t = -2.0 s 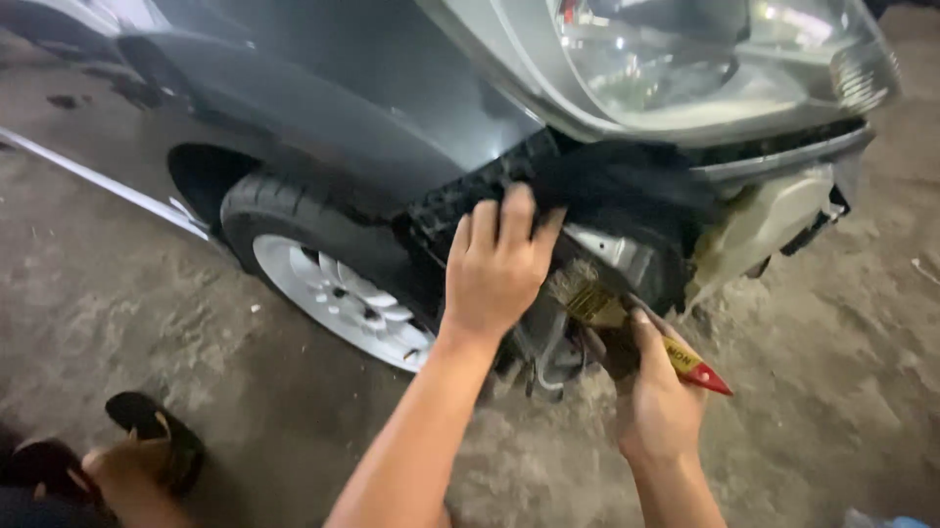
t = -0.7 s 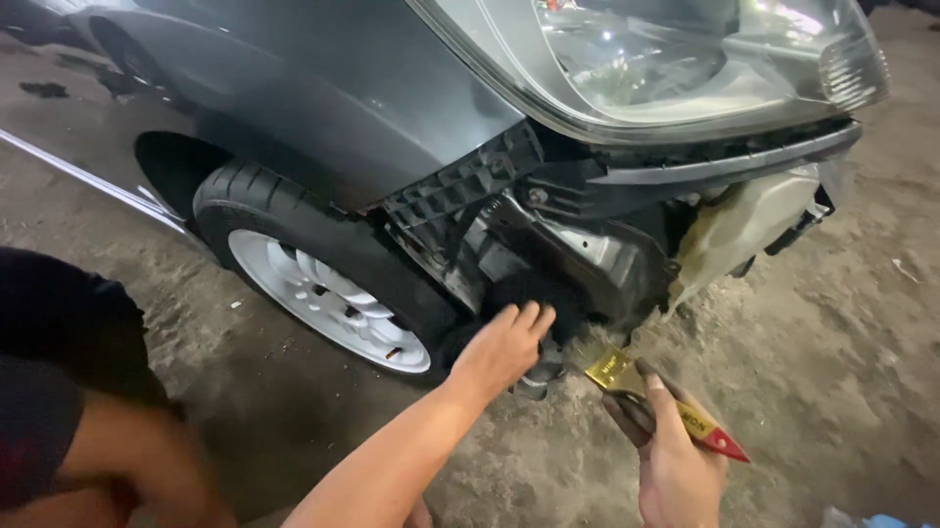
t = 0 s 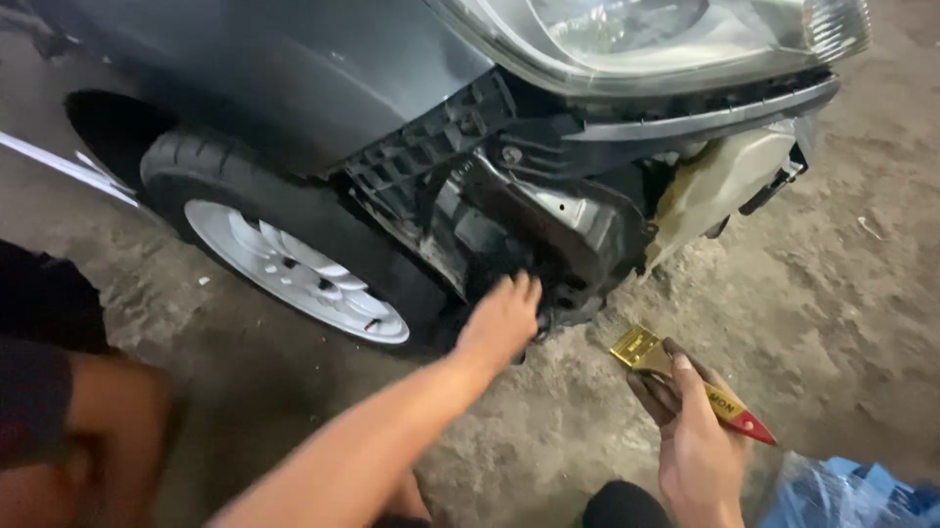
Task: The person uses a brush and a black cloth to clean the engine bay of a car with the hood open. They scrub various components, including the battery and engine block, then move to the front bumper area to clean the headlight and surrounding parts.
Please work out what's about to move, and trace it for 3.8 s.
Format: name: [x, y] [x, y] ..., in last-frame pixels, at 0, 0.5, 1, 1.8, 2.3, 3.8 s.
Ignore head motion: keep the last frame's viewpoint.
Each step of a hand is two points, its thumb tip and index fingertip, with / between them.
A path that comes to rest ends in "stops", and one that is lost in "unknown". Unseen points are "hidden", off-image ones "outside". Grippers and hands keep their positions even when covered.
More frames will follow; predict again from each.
black cloth: [507, 293] [511, 300] [478, 259] [497, 282] [492, 282] [479, 274]
yellow paintbrush with red-tipped handle: [681, 375] [669, 371] [614, 236] [702, 200] [680, 210] [807, 151]
left hand: [523, 317]/[527, 291] [526, 325]/[523, 321] [460, 293]/[480, 267] [467, 274]/[480, 278] [463, 277]/[475, 284] [469, 285]/[471, 283]
right hand: [682, 361]/[669, 355] [666, 352]/[654, 339] [602, 227]/[598, 195] [700, 204]/[683, 179] [671, 214]/[658, 191] [787, 153]/[786, 128]

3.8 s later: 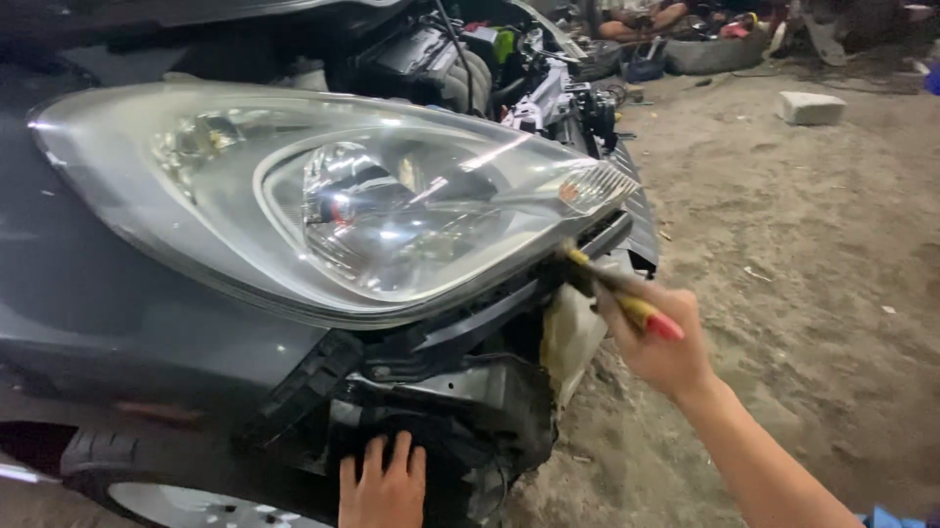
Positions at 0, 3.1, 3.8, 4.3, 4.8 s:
black cloth: [419, 455] [570, 267] [525, 275] stops
yellow paintbrush with red-tipped handle: [614, 289] [684, 396] [607, 329] [635, 342] [590, 380]
left hand: [411, 471]/[413, 466] [554, 275]/[550, 276] [493, 306]/[498, 289] [494, 306]/[498, 293] [506, 309]/[505, 294]
right hand: [602, 294]/[593, 276] [678, 390]/[671, 383] [582, 334]/[588, 325] [630, 364]/[621, 328] [614, 415]/[579, 365]

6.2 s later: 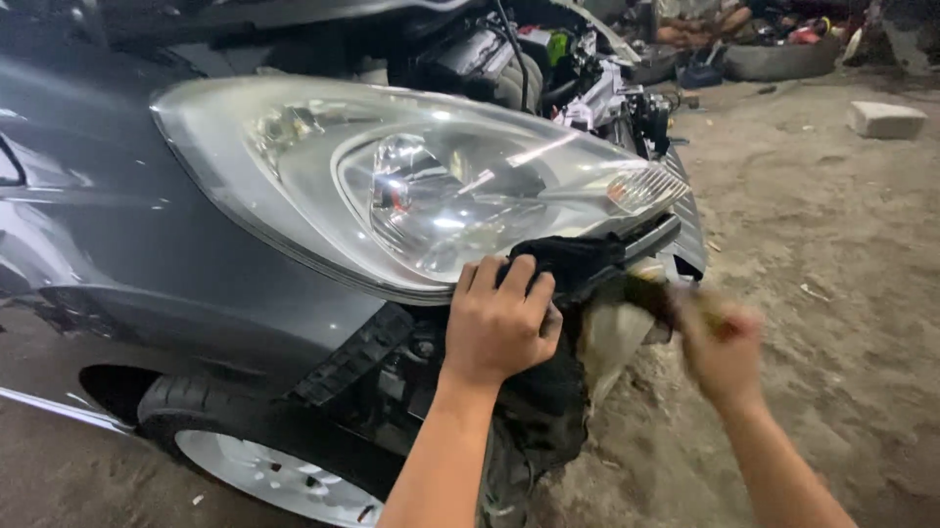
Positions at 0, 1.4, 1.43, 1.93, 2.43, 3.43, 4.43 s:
black cloth: [566, 267] [668, 275] [686, 280] [621, 334] [629, 349] [589, 426] [699, 353]
yellow paintbrush with red-tipped handle: [668, 301] [645, 409] [651, 416] [708, 426] [728, 469] [763, 480] [754, 403]
left hand: [546, 299]/[543, 281] [641, 304]/[647, 296] [652, 308]/[657, 298] [651, 384]/[642, 372] [653, 358]/[666, 332] [638, 467]/[637, 443] [707, 324]/[694, 309]
right hand: [676, 298]/[672, 325] [647, 395]/[648, 407] [652, 402]/[650, 412] [708, 410]/[703, 414] [729, 445]/[715, 449] [771, 467]/[751, 465] [743, 362]/[716, 364]

